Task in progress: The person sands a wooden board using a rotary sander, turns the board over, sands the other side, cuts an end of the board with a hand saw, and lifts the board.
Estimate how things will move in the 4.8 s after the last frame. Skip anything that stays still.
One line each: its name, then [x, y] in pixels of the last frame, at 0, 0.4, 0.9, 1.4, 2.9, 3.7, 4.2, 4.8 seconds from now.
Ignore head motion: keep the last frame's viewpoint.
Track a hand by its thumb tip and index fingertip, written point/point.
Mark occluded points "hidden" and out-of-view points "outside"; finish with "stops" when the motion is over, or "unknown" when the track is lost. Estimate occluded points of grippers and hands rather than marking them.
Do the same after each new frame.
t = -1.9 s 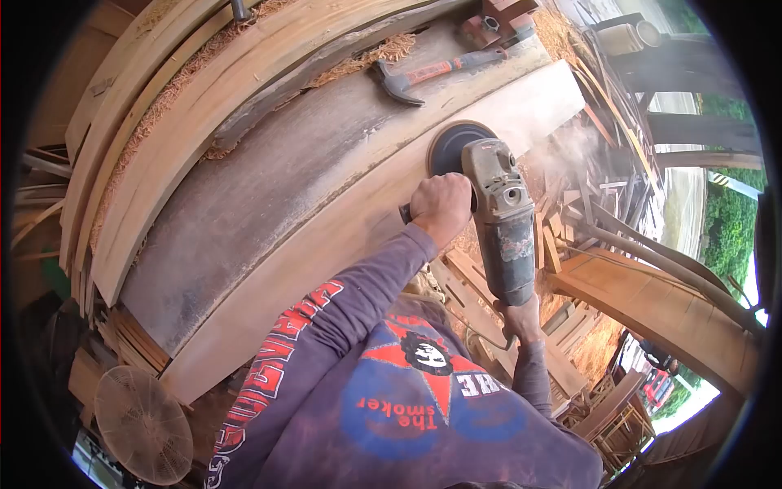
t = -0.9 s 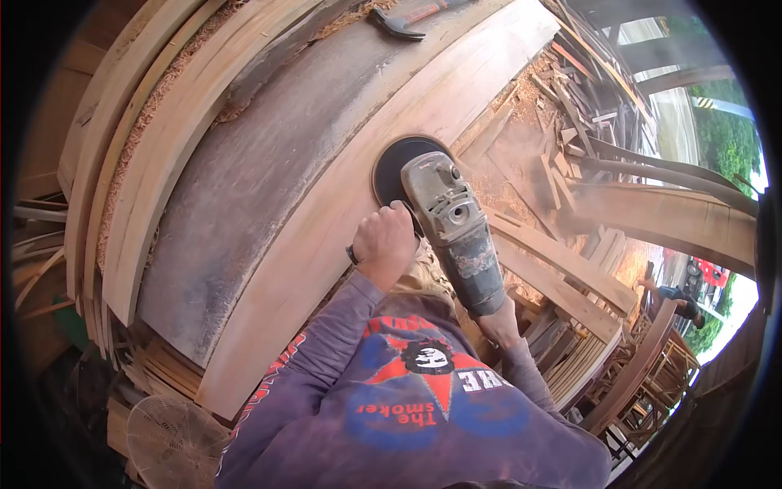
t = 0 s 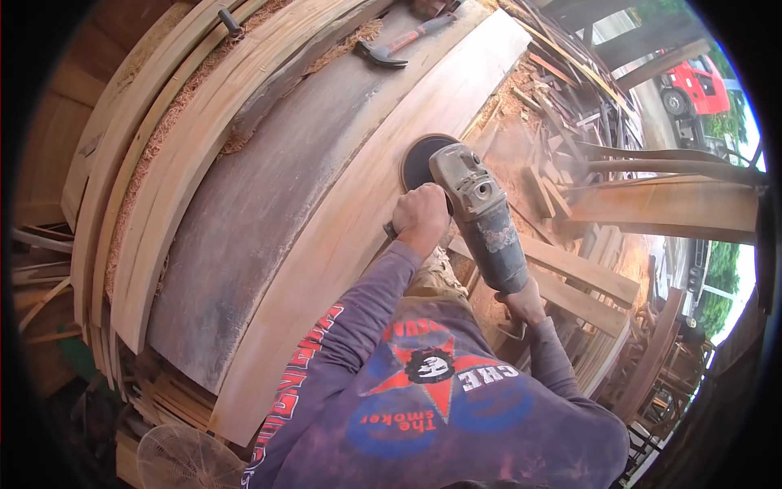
grey rotary disc sander: [474, 205] [530, 124] [564, 81] [561, 52] [343, 343] [442, 258] [331, 359] [261, 439]
left hand: [434, 207]/[427, 202] [501, 111]/[498, 115] [541, 65]/[540, 69] [538, 41]/[538, 43] [334, 376]/[321, 375] [416, 289]/[405, 287] [322, 390]/[315, 388] [272, 457]/[271, 458]
right hand: [499, 293]/[503, 281] [550, 206]/[552, 200] [582, 143]/[583, 143] [583, 108]/[584, 110] [425, 348]/[423, 330] [509, 304]/[509, 292] [418, 370]/[420, 355] [311, 438]/[303, 426]

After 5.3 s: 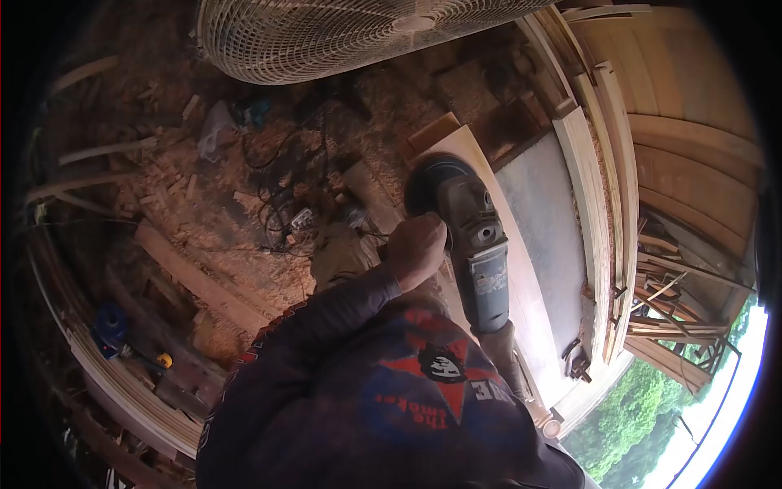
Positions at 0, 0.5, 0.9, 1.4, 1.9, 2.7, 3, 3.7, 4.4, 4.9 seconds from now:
grey rotary disc sander: [474, 241] [482, 224] [483, 237] [508, 219] [494, 270] [477, 320] [485, 352] [514, 391] [524, 361] [495, 306]
left hand: [437, 238]/[432, 233] [447, 222]/[441, 213] [447, 244]/[441, 232] [478, 205]/[474, 199] [472, 254]/[468, 252] [460, 303]/[465, 291] [480, 330]/[484, 321] [520, 376]/[521, 373] [533, 337]/[535, 333] [490, 286]/[497, 272]
right hand: [473, 326]/[484, 316] [482, 308]/[491, 305] [477, 325]/[488, 316] [490, 307]/[495, 307] [457, 322]/[466, 317] [440, 380]/[448, 374] [437, 397]/[439, 395] [471, 418]/[471, 417] [478, 391]/[477, 389] [464, 374]/[469, 365]

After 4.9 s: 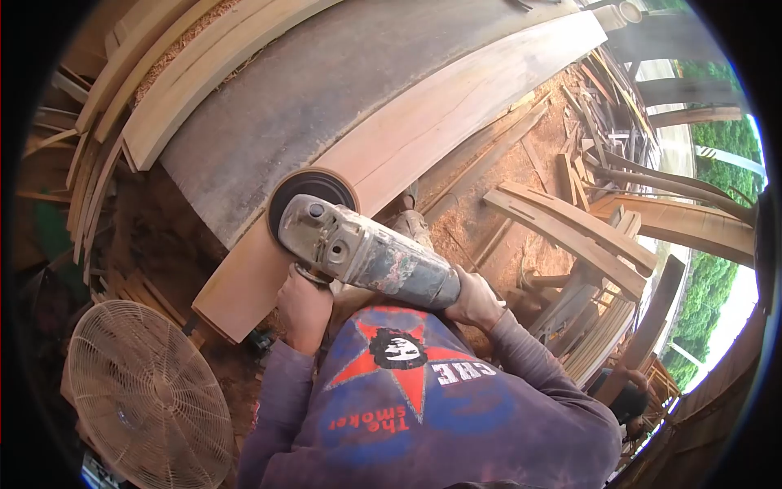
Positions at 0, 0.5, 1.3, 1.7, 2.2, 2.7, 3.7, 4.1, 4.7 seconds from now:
grey rotary disc sander: [357, 251] [470, 160] [587, 89] [533, 89] [550, 89] [602, 70] [624, 42] [621, 48] [580, 54]
left hand: [323, 278]/[304, 270] [429, 177]/[415, 163] [568, 76]/[560, 68] [511, 78]/[498, 66] [531, 87]/[518, 73] [590, 62]/[584, 53] [612, 29]/[609, 30] [609, 35]/[605, 33] [569, 57]/[562, 51]
right hand: [448, 303]/[448, 275] [514, 235]/[516, 218] [598, 155]/[596, 151] [561, 159]/[560, 149] [584, 148]/[580, 140] [625, 114]/[621, 111] [636, 82]/[637, 83] [635, 93]/[632, 92] [614, 105]/[611, 102]

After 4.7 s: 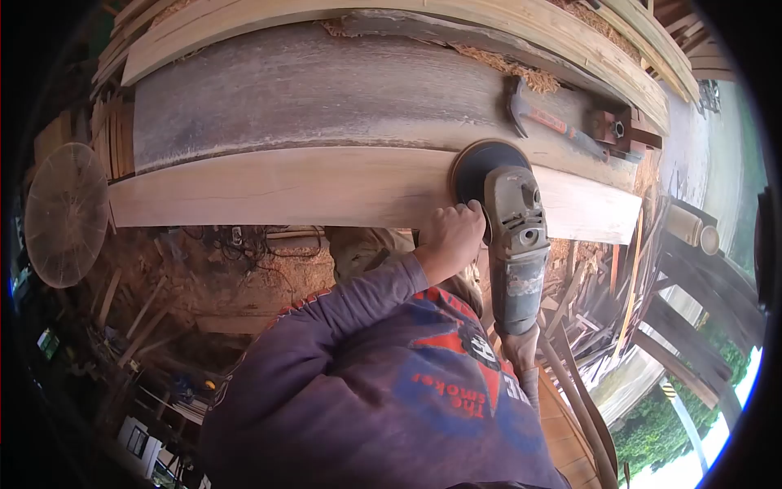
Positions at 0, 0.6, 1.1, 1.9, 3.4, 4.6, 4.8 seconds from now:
grey rotary disc sander: [514, 238] [263, 217] [257, 247] [437, 252] [200, 239] [463, 285] [418, 285]
left hand: [473, 232]/[467, 218] [228, 242]/[217, 235] [232, 265]/[218, 257] [383, 271]/[376, 259] [188, 262]/[180, 251] [435, 252]/[437, 237] [379, 260]/[381, 240]
right hand: [497, 325]/[508, 317] [318, 293]/[335, 271] [312, 312]/[331, 282] [466, 336]/[479, 324] [246, 285]/[253, 258] [412, 358]/[422, 352] [388, 357]/[409, 346]

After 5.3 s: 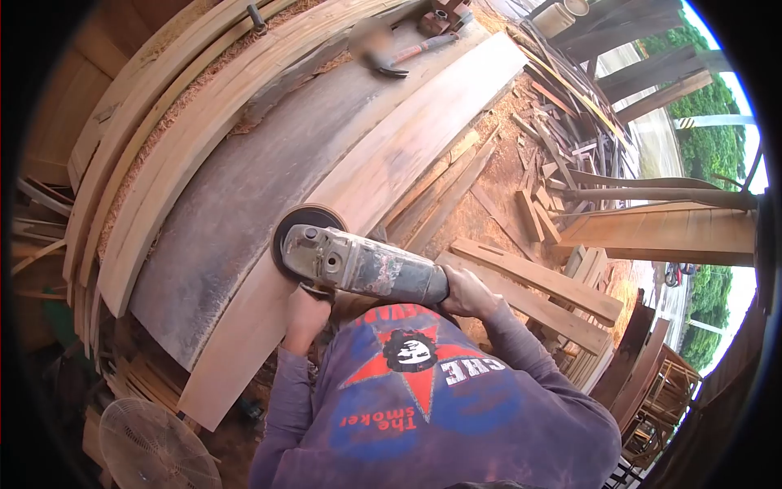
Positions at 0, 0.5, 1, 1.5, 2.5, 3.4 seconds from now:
grey rotary disc sander: [354, 262] [318, 259] [377, 266] [430, 269] hidden hidden
left hand: [329, 291]/[323, 289] [292, 289]/[290, 287] [350, 305]/[347, 291] [388, 317]/[391, 289] [380, 159]/[347, 151] [379, 214]/[387, 171]
right hand: [441, 298]/[442, 279] [403, 299]/[409, 276] [464, 276]/[439, 294] unknown

